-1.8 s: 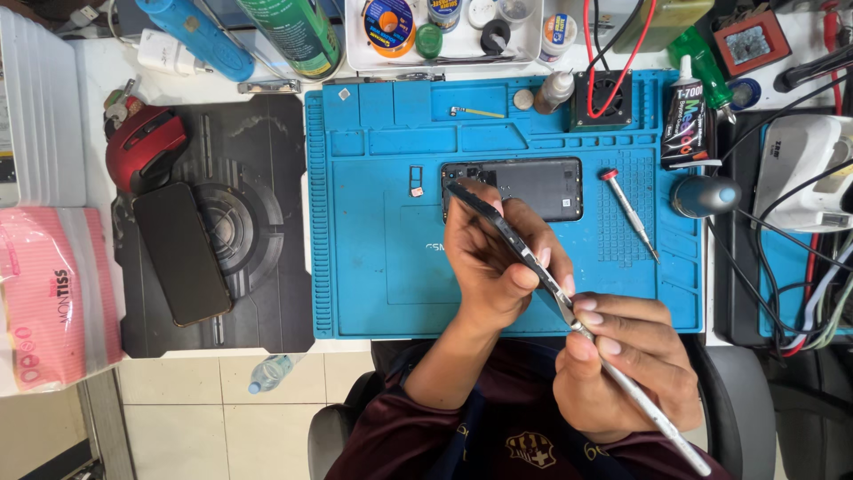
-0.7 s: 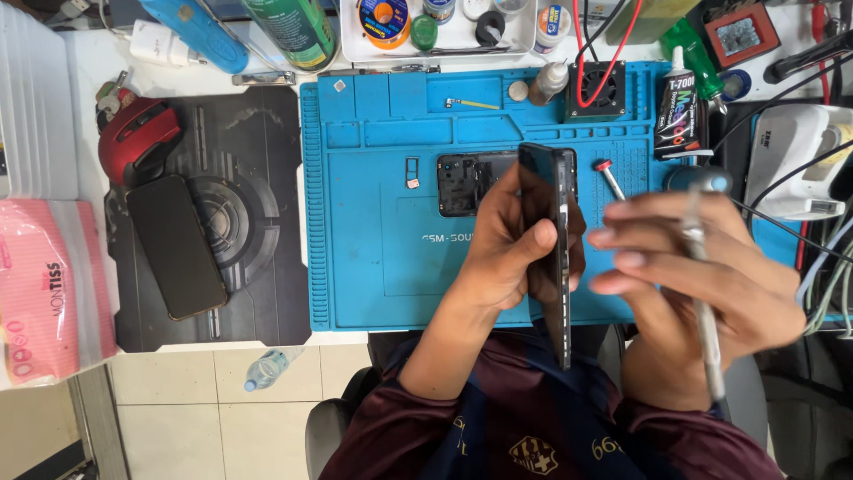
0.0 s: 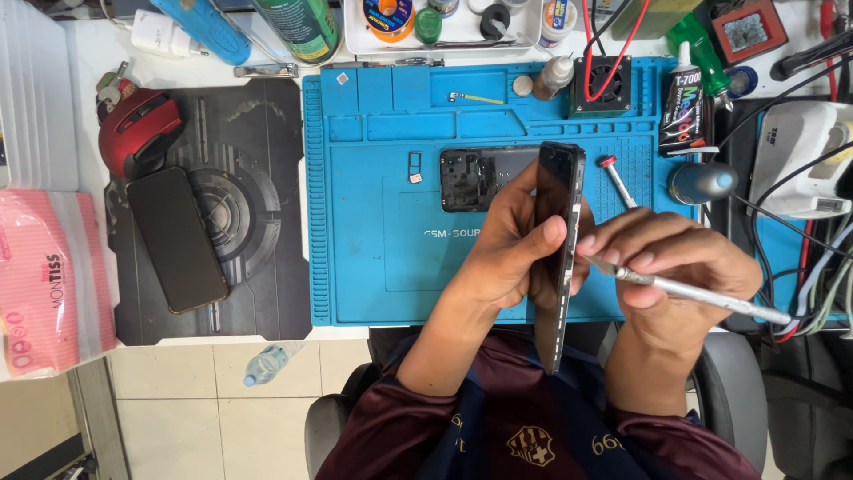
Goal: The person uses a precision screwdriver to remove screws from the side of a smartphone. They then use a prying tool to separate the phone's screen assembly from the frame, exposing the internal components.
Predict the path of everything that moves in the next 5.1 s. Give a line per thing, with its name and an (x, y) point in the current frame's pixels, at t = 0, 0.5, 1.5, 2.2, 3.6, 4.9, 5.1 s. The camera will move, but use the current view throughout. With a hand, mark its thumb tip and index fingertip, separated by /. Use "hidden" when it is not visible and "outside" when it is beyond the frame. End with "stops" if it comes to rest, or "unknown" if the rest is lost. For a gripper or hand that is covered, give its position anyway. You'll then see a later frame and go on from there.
left hand: (554, 224)/(572, 194) (558, 236)/(578, 194) (568, 237)/(584, 193) (570, 239)/(589, 189) (571, 237)/(586, 193) stops
right hand: (642, 294)/(635, 260) (625, 298)/(635, 272) (636, 289)/(638, 263) (638, 286)/(641, 264) (626, 295)/(639, 273) (629, 288)/(639, 267) (632, 287)/(642, 266)

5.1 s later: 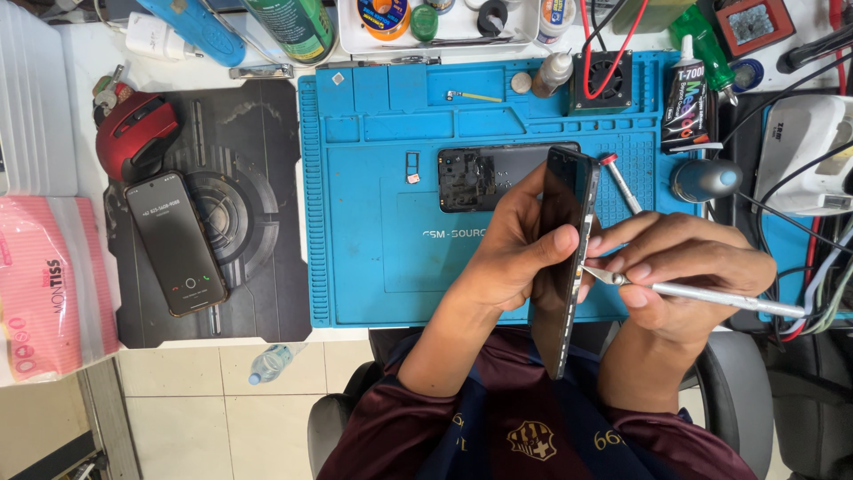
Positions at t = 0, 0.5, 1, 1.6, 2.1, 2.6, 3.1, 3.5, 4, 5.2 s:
black smartphone without back cover: (565, 260) (564, 260) (564, 260) (565, 260) (565, 260) (566, 259) (567, 260) (566, 260) (567, 259) (541, 254)
silver precision knife prying tool: (693, 292) (693, 296) (692, 297) (691, 294) (690, 293) (693, 294) (694, 294) (692, 293) (692, 293) (706, 274)
left hand: (571, 234)/(587, 191) (569, 235)/(585, 185) (569, 234)/(585, 186) (572, 231)/(588, 191) (569, 228)/(591, 173) (570, 228)/(591, 181) (572, 226)/(590, 176) (573, 233)/(592, 172) (572, 231)/(591, 176) (559, 234)/(532, 164)
right hand: (629, 288)/(640, 266) (624, 295)/(638, 271) (624, 293)/(637, 270) (626, 293)/(637, 272) (622, 290)/(635, 269) (625, 287)/(637, 268) (625, 291)/(639, 270) (625, 292)/(639, 272) (626, 294)/(641, 272) (681, 281)/(638, 220)

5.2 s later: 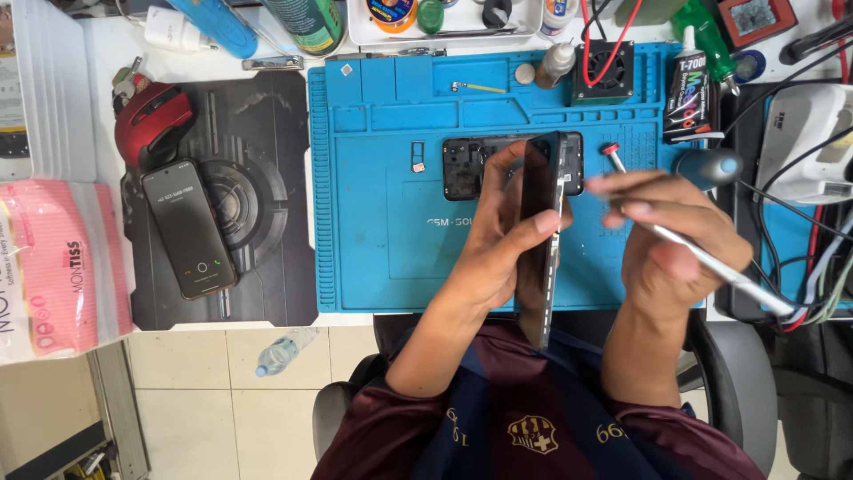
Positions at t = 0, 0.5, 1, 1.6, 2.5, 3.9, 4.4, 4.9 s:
black smartphone without back cover: (540, 240) (552, 290) (575, 209) (537, 237) (536, 232) (534, 240) (530, 236) (535, 228)
silver precision knife prying tool: (700, 253) (649, 204) (691, 264) (653, 270) (691, 266) (641, 288) (638, 285) (593, 299)
left hand: (557, 218)/(533, 152) (556, 257)/(586, 213) (502, 244)/(453, 179) (518, 243)/(520, 228) (549, 263)/(559, 241) (542, 240)/(550, 227) (550, 238)/(545, 230) (556, 230)/(564, 222)
right hand: (674, 259)/(634, 202) (590, 212)/(585, 186) (655, 236)/(672, 220) (603, 223)/(615, 213) (681, 239)/(704, 188) (607, 249)/(622, 241) (604, 254)/(616, 242) (556, 250)/(574, 247)

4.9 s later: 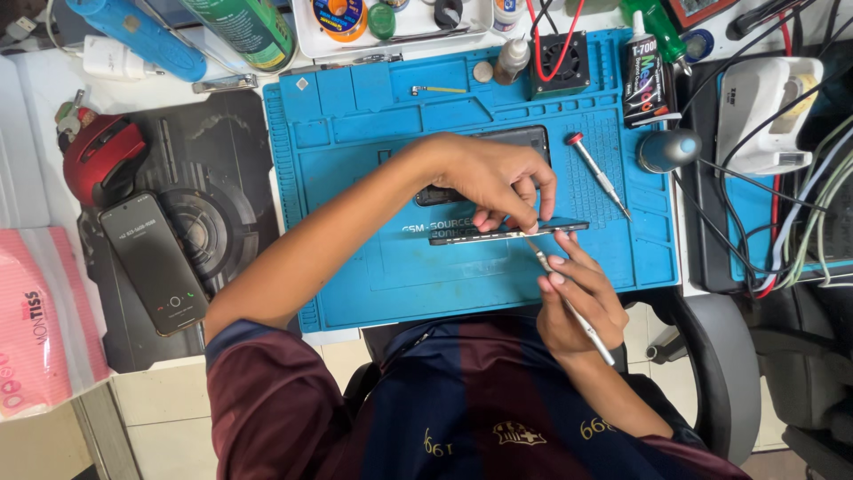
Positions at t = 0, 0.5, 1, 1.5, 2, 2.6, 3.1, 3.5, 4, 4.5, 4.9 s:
left hand: (530, 233)/(538, 223) (531, 225)/(539, 217) (529, 221)/(539, 215) (532, 222)/(540, 218) (511, 230)/(539, 216) (516, 230)/(536, 217) (520, 231)/(533, 221) (519, 230)/(533, 221) (529, 227)/(536, 218) stops
right hand: (530, 256)/(547, 251) (526, 240)/(537, 236) (530, 242)/(541, 239) (535, 245)/(545, 241) (538, 250)/(549, 246) (537, 244)/(548, 240) (537, 246)/(550, 239) (534, 245)/(548, 241) (534, 246)/(545, 242) (533, 247)/(540, 244) (533, 251)/(541, 248)

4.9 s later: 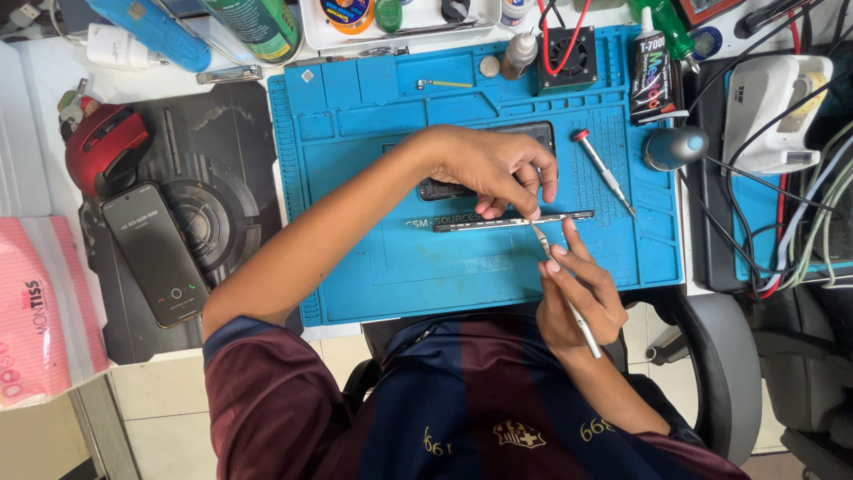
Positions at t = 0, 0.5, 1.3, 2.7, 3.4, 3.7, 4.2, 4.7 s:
black smartphone without back cover: (513, 221) (514, 222) (514, 224) (542, 220) (538, 220) (533, 221) (544, 219) (550, 216)
left hand: (531, 216)/(541, 207) (532, 215)/(544, 209) (526, 221)/(535, 211) (528, 224)/(526, 211) (533, 221)/(523, 212) (531, 221)/(520, 212) (507, 223)/(526, 217) (512, 222)/(527, 215)
right hand: (536, 246)/(545, 243) (538, 244)/(549, 241) (542, 246)/(554, 243) (543, 240)/(556, 235) (545, 243)/(556, 236) (541, 243)/(552, 237) (542, 236)/(556, 229) (543, 244)/(553, 237)

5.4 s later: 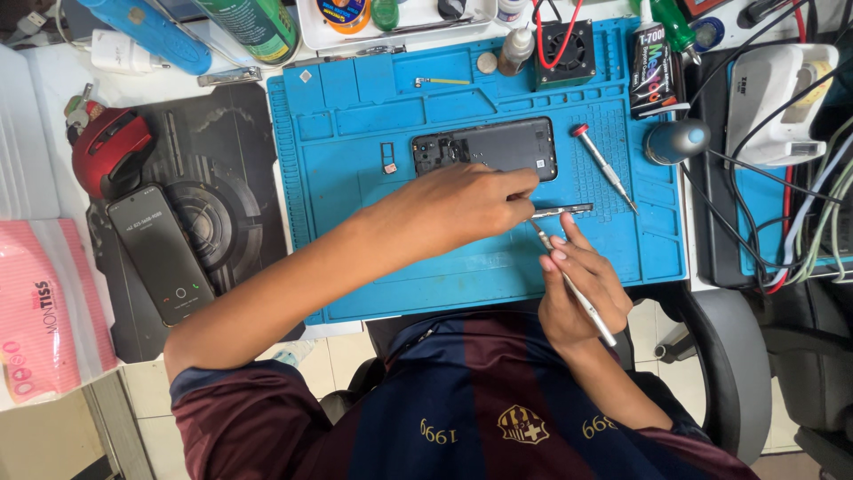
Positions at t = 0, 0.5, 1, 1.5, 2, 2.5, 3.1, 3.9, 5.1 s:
black smartphone without back cover: (544, 212) (543, 212) (541, 212) (536, 215) (536, 214) (538, 213) (532, 218) (549, 219) (507, 221)
left hand: (503, 217)/(512, 210) (502, 219)/(504, 215) (498, 218)/(502, 211) (505, 223)/(518, 215) (505, 229)/(511, 220) (520, 226)/(513, 217) (523, 224)/(519, 213) (516, 221)/(523, 212) (525, 220)/(521, 198)
right hand: (539, 237)/(550, 229) (551, 239)/(559, 231) (548, 235)/(557, 229) (537, 236)/(549, 231) (534, 234)/(547, 229) (541, 239)/(553, 233) (545, 248)/(553, 243) (554, 250)/(565, 249) (541, 253)/(548, 252)

